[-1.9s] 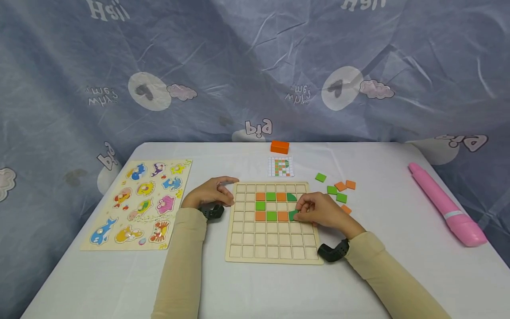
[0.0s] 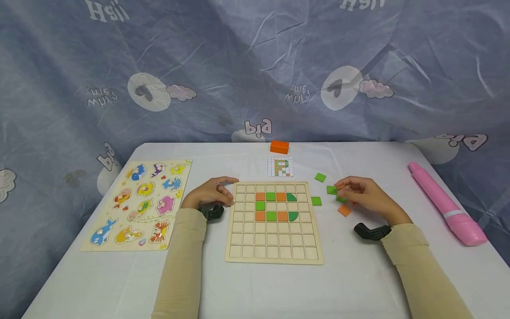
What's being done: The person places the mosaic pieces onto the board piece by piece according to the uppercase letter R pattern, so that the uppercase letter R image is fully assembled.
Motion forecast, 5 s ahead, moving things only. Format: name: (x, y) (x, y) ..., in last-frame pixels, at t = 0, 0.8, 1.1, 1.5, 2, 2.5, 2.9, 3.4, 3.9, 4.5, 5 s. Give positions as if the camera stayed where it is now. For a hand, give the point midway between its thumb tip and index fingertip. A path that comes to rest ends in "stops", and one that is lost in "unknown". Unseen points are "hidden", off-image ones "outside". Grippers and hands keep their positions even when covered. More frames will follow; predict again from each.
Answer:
green square tile: (341, 199) (341, 199) (341, 199) (342, 198) (343, 195) (332, 194) (313, 198) (298, 204) (294, 205) stops
right hand: (342, 191) (355, 191) (352, 197) (351, 199) (353, 196) (342, 195) (324, 200) (307, 205) (304, 207) (303, 207) (307, 203)

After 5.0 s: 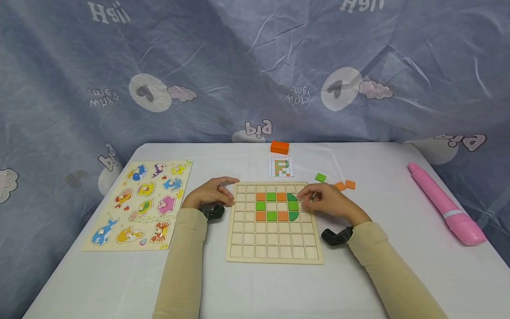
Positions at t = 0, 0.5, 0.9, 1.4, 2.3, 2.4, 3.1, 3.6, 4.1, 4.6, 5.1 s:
green square tile: (316, 201) (316, 201) (316, 201) (316, 201) (319, 195) (318, 194) (294, 199) (277, 212) (266, 222) (261, 226) (260, 226)
right hand: (307, 203) (326, 196) (329, 196) (328, 202) (329, 198) (328, 197) (305, 202) (287, 214) (278, 225) (272, 229) (271, 229)

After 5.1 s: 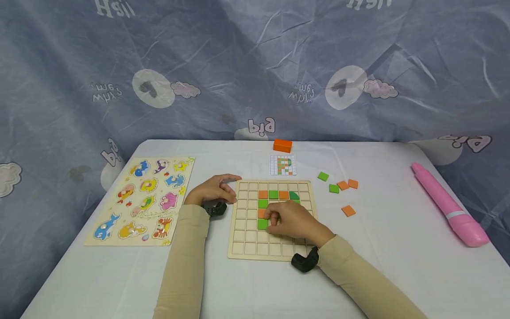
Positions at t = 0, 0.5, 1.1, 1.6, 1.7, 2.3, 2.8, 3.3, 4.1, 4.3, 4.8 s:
orange square tile: (348, 211) (348, 211) (348, 211) (348, 211) (348, 211) (348, 211) (348, 211) (343, 211) (311, 217) (305, 215) (287, 219)
right hand: (273, 227) (285, 222) (329, 213) (357, 209) (360, 209) (361, 210) (358, 211) (354, 213) (323, 219) (316, 219) (299, 221)

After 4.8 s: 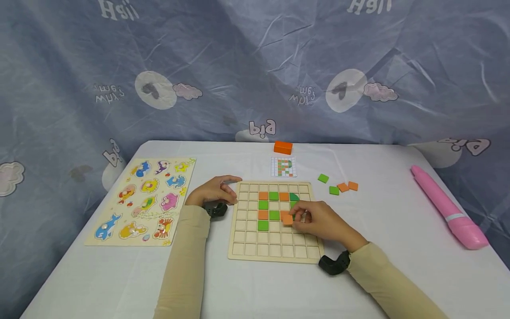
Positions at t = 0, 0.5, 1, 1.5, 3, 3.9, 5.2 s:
orange square tile: (288, 220) (277, 225) stops
right hand: (299, 222) (289, 227) (285, 227) (291, 223) (356, 179) (365, 184) (358, 183)

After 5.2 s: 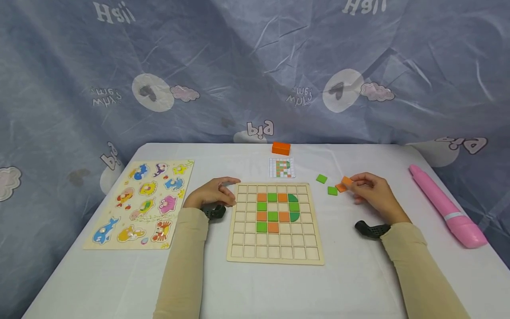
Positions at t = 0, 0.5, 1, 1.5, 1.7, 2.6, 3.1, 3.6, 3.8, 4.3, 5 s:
orange square tile: (347, 183) (325, 182) (303, 192) (283, 210) (278, 216) (262, 237) stops
right hand: (356, 183) (334, 185) (313, 195) (294, 212) (288, 218) (273, 240) (270, 241) (270, 241) (271, 240) (291, 209) (333, 183)

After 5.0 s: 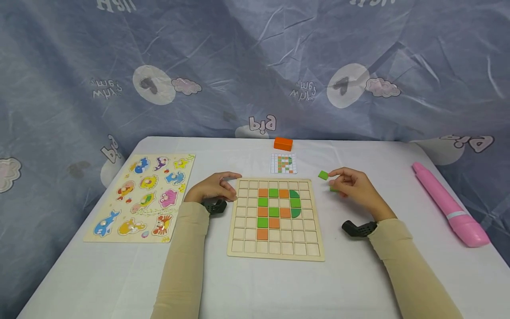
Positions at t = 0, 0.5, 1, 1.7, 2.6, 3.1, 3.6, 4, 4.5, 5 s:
green square tile: (332, 188) (332, 188) (332, 188) (333, 188) (333, 185) (317, 187) (297, 199) (283, 212) (271, 231) (263, 245)
right hand: (336, 180) (355, 178) (349, 184) (343, 189) (344, 188) (329, 191) (310, 202) (295, 215) (282, 233) (276, 246)

